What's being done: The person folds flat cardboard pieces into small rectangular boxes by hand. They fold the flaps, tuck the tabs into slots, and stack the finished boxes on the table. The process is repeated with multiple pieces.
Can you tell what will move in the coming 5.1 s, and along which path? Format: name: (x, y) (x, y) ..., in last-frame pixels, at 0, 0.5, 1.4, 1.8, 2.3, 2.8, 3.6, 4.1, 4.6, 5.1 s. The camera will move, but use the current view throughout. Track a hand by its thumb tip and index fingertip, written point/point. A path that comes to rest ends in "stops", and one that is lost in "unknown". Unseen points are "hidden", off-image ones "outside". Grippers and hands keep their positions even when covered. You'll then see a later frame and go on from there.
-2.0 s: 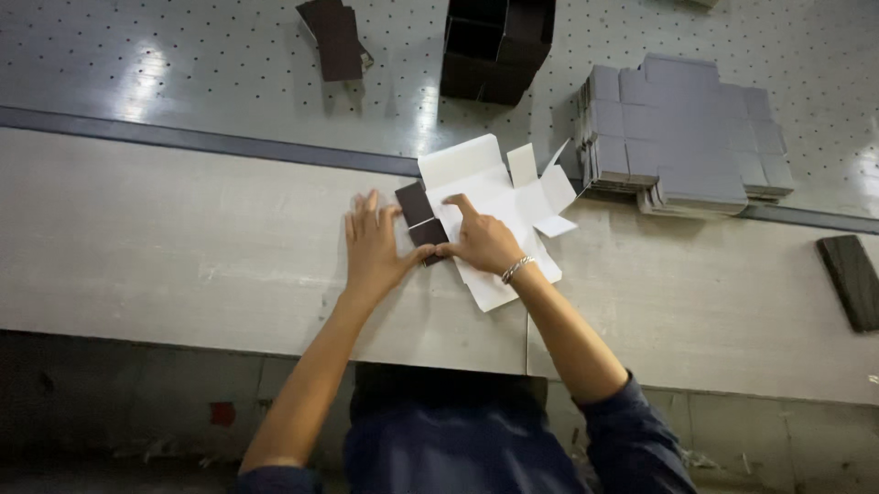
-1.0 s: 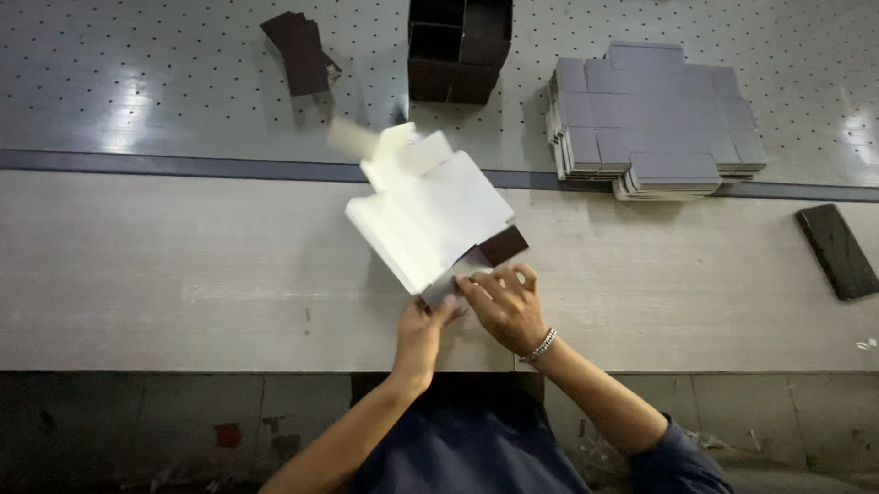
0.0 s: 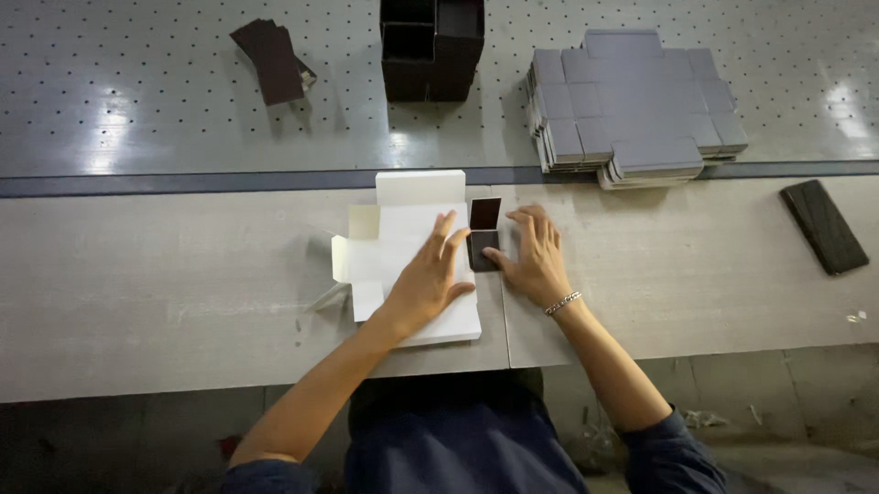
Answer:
dark brown and white cardboard box blank: (416, 258) (419, 252) (439, 233) stops
left hand: (479, 285)/(469, 228) (358, 319)/(325, 276) (413, 250)/(413, 243) (417, 249)/(408, 247) (414, 258)/(420, 250) (390, 271)/(419, 252) (421, 266)/(403, 254) (452, 287)/(435, 280) (418, 275)/(409, 283) (406, 295)/(414, 281)
right hand: (484, 253)/(508, 217) (497, 251)/(498, 247) (461, 248)/(460, 244) (458, 250)/(464, 248) (454, 290)/(449, 250) (480, 268)/(455, 248) (452, 282)/(468, 255) (448, 287)/(452, 272) (440, 288)/(451, 287) (442, 281)/(450, 278)

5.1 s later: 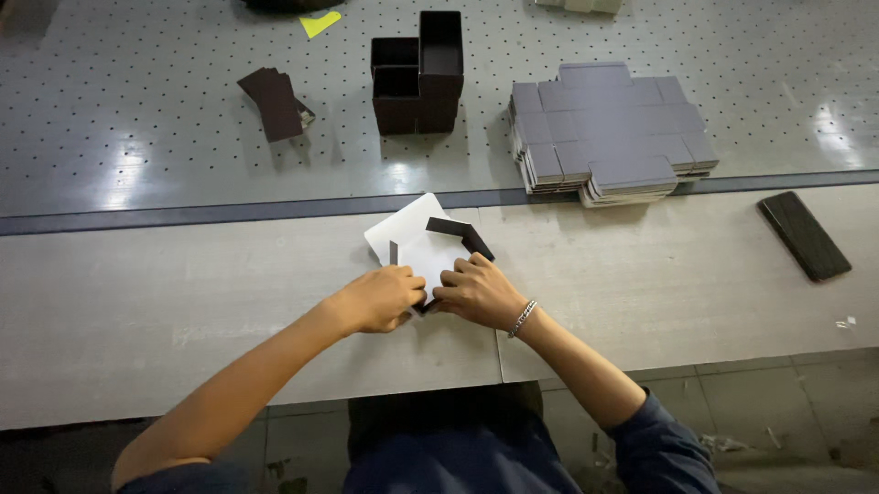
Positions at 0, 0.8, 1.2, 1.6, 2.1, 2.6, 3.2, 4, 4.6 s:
dark brown and white cardboard box blank: (431, 254) (429, 252) (429, 252) (431, 252) (438, 254) (435, 264) (438, 259) (448, 252) (453, 265)
left hand: (402, 317)/(410, 304) (422, 318)/(421, 301) (423, 313)/(421, 301) (424, 306)/(432, 295) (450, 314)/(449, 293) (454, 331)/(460, 313) (448, 329)/(446, 306) (462, 323)/(453, 295) (472, 335)/(464, 292)
right hand: (436, 302)/(443, 298) (435, 303)/(442, 292) (431, 303)/(443, 292) (433, 305)/(445, 289) (466, 311)/(465, 292) (474, 303)/(467, 305) (474, 294)/(463, 296) (469, 335)/(464, 309) (461, 340)/(462, 298)

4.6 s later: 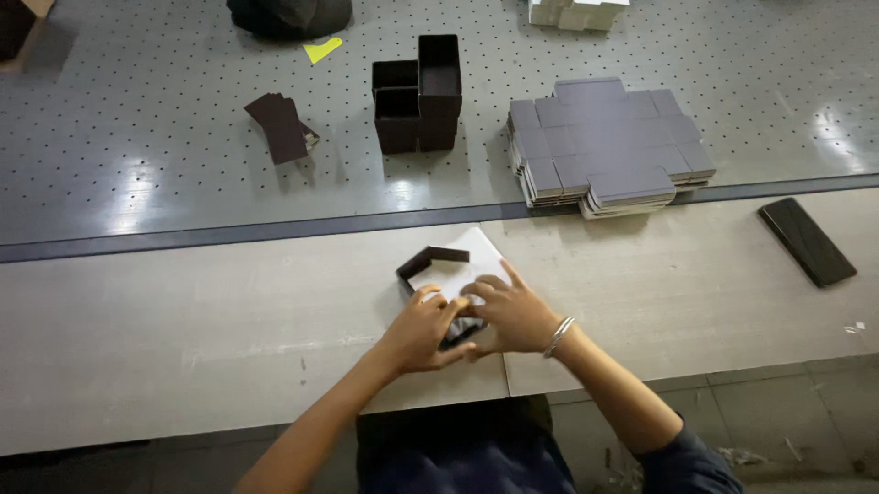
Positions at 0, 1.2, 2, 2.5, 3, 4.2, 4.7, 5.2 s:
dark brown and white cardboard box blank: (456, 280) (440, 286) (442, 284) (440, 284) (441, 269) (445, 279) stops
left hand: (477, 349)/(467, 306) (421, 286)/(409, 285) (420, 284)/(420, 283) (390, 309)/(423, 288) (419, 287)/(406, 284) (436, 338)/(434, 307) (426, 331)/(426, 315) (429, 370)/(424, 323)
right hand: (467, 354)/(466, 312) (459, 285)/(464, 282) (454, 285)/(456, 278) (482, 351)/(448, 276) (472, 284)/(467, 270) (441, 327)/(447, 301) (437, 317)/(450, 312) (443, 319)/(453, 313)

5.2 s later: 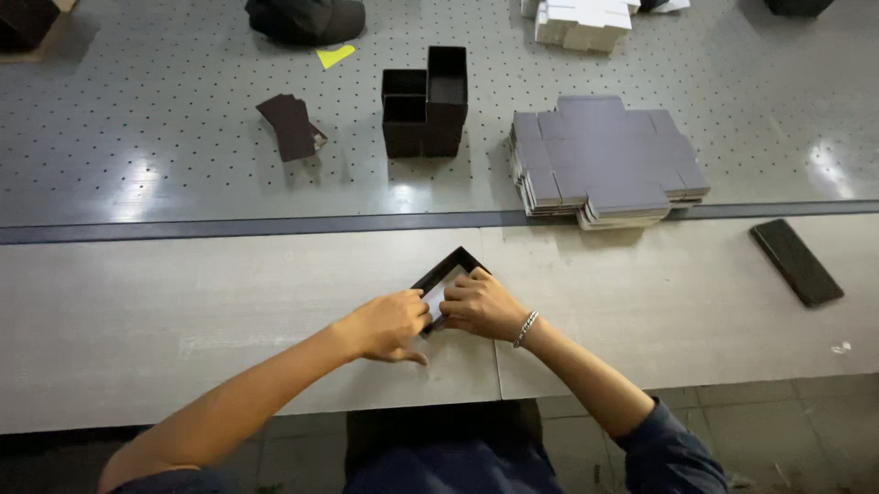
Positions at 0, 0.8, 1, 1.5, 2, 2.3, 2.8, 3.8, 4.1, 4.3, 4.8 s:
dark brown and white cardboard box blank: (442, 284) (444, 282) (443, 283) (443, 284) (430, 292) (427, 295) (427, 290) (435, 289) (440, 293) stops
left hand: (424, 370)/(421, 324) (432, 337)/(426, 323) (430, 340)/(425, 328) (440, 337)/(442, 307) (438, 344)/(441, 319) (444, 333)/(442, 318) (453, 346)/(438, 312) (451, 344)/(445, 309) (470, 347)/(454, 318) (467, 350)/(455, 320) (439, 316)/(418, 258)
right hand: (440, 320)/(450, 315) (440, 320)/(448, 311) (440, 319)/(447, 313) (440, 318)/(454, 305) (445, 335)/(459, 323) (471, 335)/(463, 324) (469, 330)/(461, 324) (471, 346)/(460, 324) (481, 345)/(472, 328) (486, 352)/(471, 328) (480, 331)/(472, 322)

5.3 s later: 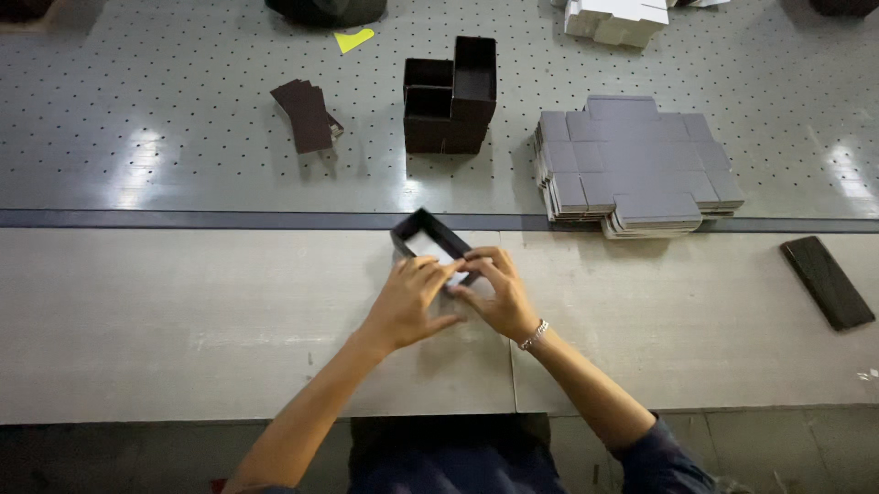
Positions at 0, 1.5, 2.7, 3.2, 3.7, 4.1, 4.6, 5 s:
dark brown and white cardboard box blank: (434, 251) (438, 78) (436, 72) (439, 71) (437, 67) (438, 67) (440, 65) (434, 80)
left hand: (461, 322)/(465, 263) (437, 113)/(437, 102) (471, 111)/(461, 100) (469, 106)/(464, 98) (469, 104)/(461, 99) (467, 101)/(459, 99) (484, 116)/(470, 78) (499, 223)/(497, 179)
right hand: (451, 290)/(459, 272) (509, 239)/(500, 246) (502, 243)/(500, 249) (500, 243)/(499, 249) (500, 244)/(497, 250) (499, 244)/(497, 250) (519, 235)/(526, 223) (610, 203)/(605, 202)

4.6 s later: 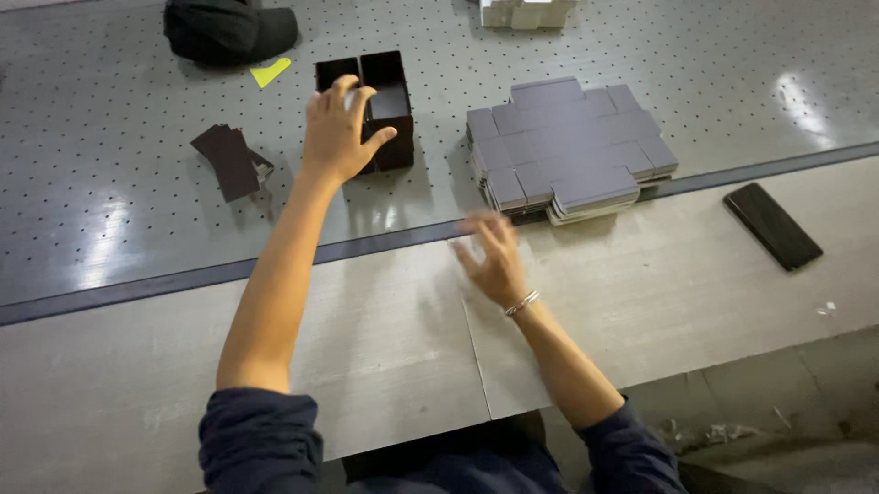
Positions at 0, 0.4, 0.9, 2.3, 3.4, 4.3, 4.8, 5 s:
dark brown and white cardboard box blank: (570, 144) (572, 141) (597, 133) (417, 308) (414, 312) (401, 321) (396, 319) (402, 314)
left hand: (394, 129)/(371, 94) (423, 238)/(412, 194) (437, 294)/(433, 259) (385, 356)/(400, 348) (454, 386)/(440, 298) (374, 386)/(403, 362) (385, 375)/(393, 370) (400, 358)/(410, 331)
right hand: (454, 242)/(457, 229) (542, 191)/(538, 190) (598, 143)/(594, 167) (459, 342)/(453, 330) (450, 322)/(435, 288) (471, 368)/(440, 357) (453, 359)/(439, 352) (444, 344)/(436, 311)

